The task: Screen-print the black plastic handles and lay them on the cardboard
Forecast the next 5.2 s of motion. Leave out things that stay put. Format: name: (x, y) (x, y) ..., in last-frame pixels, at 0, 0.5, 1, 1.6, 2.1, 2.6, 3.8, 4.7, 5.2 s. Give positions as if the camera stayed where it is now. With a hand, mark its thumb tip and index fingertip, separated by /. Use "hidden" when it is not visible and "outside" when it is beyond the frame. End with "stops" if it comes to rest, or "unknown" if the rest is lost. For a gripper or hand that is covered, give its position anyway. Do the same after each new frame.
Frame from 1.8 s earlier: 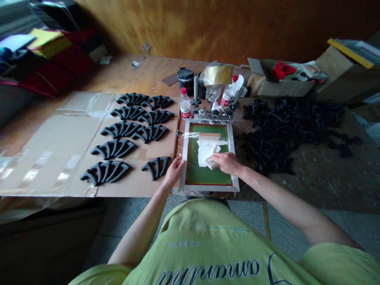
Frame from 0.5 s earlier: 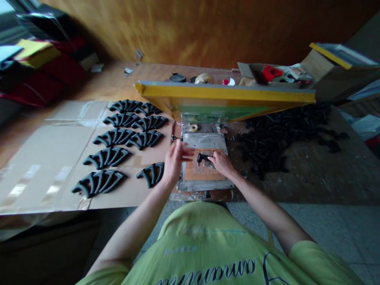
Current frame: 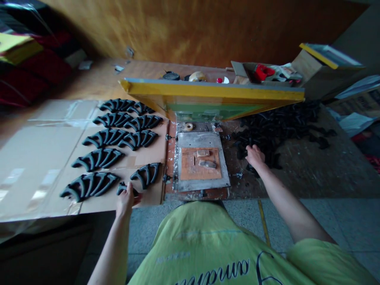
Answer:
screen-printing frame with green mesh: (203, 103) (203, 103) (203, 158) (200, 158) (201, 159) (207, 125) (216, 104) stops
small ink squeegee: hidden hidden (200, 132) (203, 166) (202, 154) (200, 107) stops
black plastic handle: (126, 189) (128, 188) (129, 186) (129, 186) (129, 186) (129, 186) (129, 186) (134, 168) hidden
black plastic handle: (245, 152) (206, 159) hidden hidden hidden (204, 160) hidden (129, 169) hidden
black plastic handle: (156, 171) (156, 171) (156, 171) (156, 171) (156, 171) (156, 171) (156, 171) (161, 161) hidden
black plastic handle: (148, 173) (148, 173) (148, 173) (148, 173) (148, 173) (148, 173) (148, 173) (153, 161) hidden
black plastic handle: (139, 177) (139, 177) (139, 177) (139, 177) (139, 177) (139, 177) (139, 177) (142, 163) hidden
black plastic handle: hidden hidden hidden hidden hidden hidden (238, 148) (197, 160) (201, 159)
left hand: (136, 181)/(138, 187) (149, 130)/(155, 132) (168, 157)/(172, 154) (177, 168)/(175, 163) (177, 167)/(175, 162) (149, 121)/(164, 120) unknown
right hand: (245, 153)/(245, 152) (209, 157)/(205, 154) (229, 141)/(226, 139) (210, 163)/(207, 166) (202, 158)/(198, 154) (215, 148)/(219, 148) (238, 153)/(236, 147) (203, 160)/(196, 158) (193, 172)/(189, 160)

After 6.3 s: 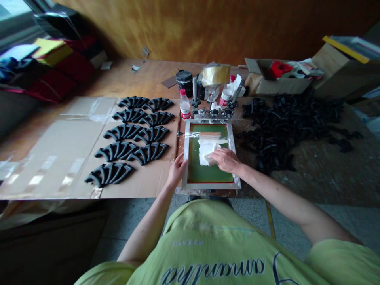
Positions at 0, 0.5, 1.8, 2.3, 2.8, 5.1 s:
screen-printing frame with green mesh: (210, 154) (210, 154) (222, 98) (222, 98) (213, 153) (225, 97)
small ink squeegee: (212, 158) (216, 155) hidden hidden (213, 127) (213, 127)
black plastic handle: hidden hidden (250, 147) (215, 157) hidden hidden
right hand: (216, 158)/(212, 159) (212, 158)/(207, 155) (243, 145)/(247, 151) (218, 155)/(214, 154) unknown

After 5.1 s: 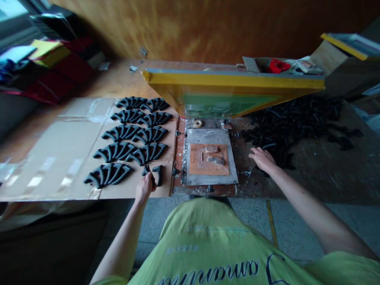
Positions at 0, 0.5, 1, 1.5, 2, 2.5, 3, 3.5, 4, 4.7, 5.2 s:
screen-printing frame with green mesh: (221, 97) (221, 97) (214, 151) (209, 154) (209, 154) (217, 131) (221, 97) (221, 97) (221, 97) (212, 152) (208, 154)
small ink squeegee: (210, 127) (210, 127) (210, 127) (209, 157) (210, 157) (210, 111) (210, 111) (210, 111) (210, 111) (210, 111) (208, 146)
black plastic handle: (252, 153) (214, 157) hidden hidden hidden (212, 155) (201, 155) (139, 183) (142, 179) stops
black plastic handle: hidden hidden hidden hidden hidden hidden hidden (258, 160) (210, 156) hidden hidden
right hand: (254, 159)/(247, 159) (218, 156)/(211, 151) (232, 142)/(228, 140) (213, 157)/(211, 158) (210, 160)/(207, 159) (233, 132)/(234, 134) (209, 158)/(209, 159) (260, 163)/(255, 162) (217, 153)/(217, 151) (236, 144)/(234, 140) (210, 150)/(209, 149)

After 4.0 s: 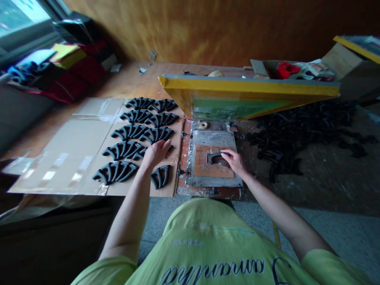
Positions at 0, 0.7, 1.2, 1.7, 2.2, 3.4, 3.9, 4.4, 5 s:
screen-printing frame with green mesh: (232, 101) (219, 154) (214, 155) (214, 156) (219, 152) (235, 100) (235, 100) (223, 151) (214, 155)
small ink squeegee: (219, 113) (219, 113) (215, 148) (214, 160) (218, 124) (218, 124) (218, 124) (218, 124) (215, 162)
black plastic handle: (216, 158) hidden hidden hidden hidden (141, 187) (145, 180) stops
black plastic handle: hidden hidden hidden hidden hidden (263, 155) (213, 157) hidden hidden
left hand: (170, 143)/(169, 149) (178, 149)/(188, 150) (191, 166)/(187, 159) (191, 166)/(189, 160) (184, 151)/(187, 150) (149, 182)/(151, 191) (161, 141)/(166, 148) (177, 143)/(187, 144) (190, 164)/(188, 159)
right hand: (223, 155)/(222, 153) (242, 146)/(240, 143) (216, 152)/(215, 151) (219, 161)/(215, 162) (239, 122)/(241, 116) (268, 159)/(266, 155) (219, 156)/(213, 156) unknown

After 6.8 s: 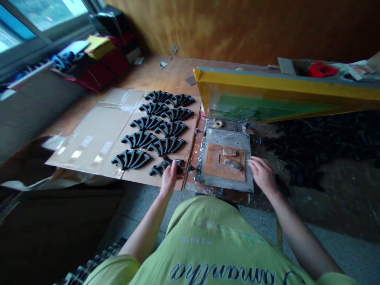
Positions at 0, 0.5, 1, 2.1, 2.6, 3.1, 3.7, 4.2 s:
flattened cardboard sheet: (126, 133) (126, 133) (126, 133) (126, 133) (116, 137) (103, 133) (79, 135) (74, 135)
black plastic handle: (170, 164) hidden hidden (150, 170) (150, 170) (150, 170) (150, 170) (136, 131)
black plastic handle: hidden (276, 173) (225, 158) (229, 158) stops
right hand: (251, 168)/(247, 165) (275, 177)/(275, 172) (230, 159)/(223, 157) (214, 186)/(209, 187) (181, 187)/(194, 178) (179, 185)/(187, 184) (174, 156)/(176, 155) (135, 137)/(141, 129)

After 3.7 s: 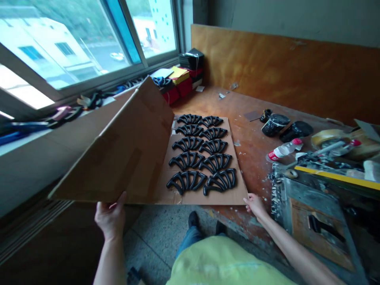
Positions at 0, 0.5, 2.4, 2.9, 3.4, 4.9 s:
flattened cardboard sheet: (168, 157) (171, 158) (182, 162) (201, 165) (202, 162) (212, 168)
black plastic handle: (211, 188) (222, 166) hidden hidden hidden hidden
left hand: (126, 193)/(115, 194) (168, 200)/(162, 204) (55, 213)/(59, 221) (161, 225)/(167, 236) (201, 217)/(192, 212) (228, 221)/(224, 226)
right hand: (243, 198)/(244, 197) (219, 172)/(220, 162) (252, 136)/(247, 137) (268, 115)/(250, 116) (256, 141)/(265, 136) (319, 238)/(313, 226)

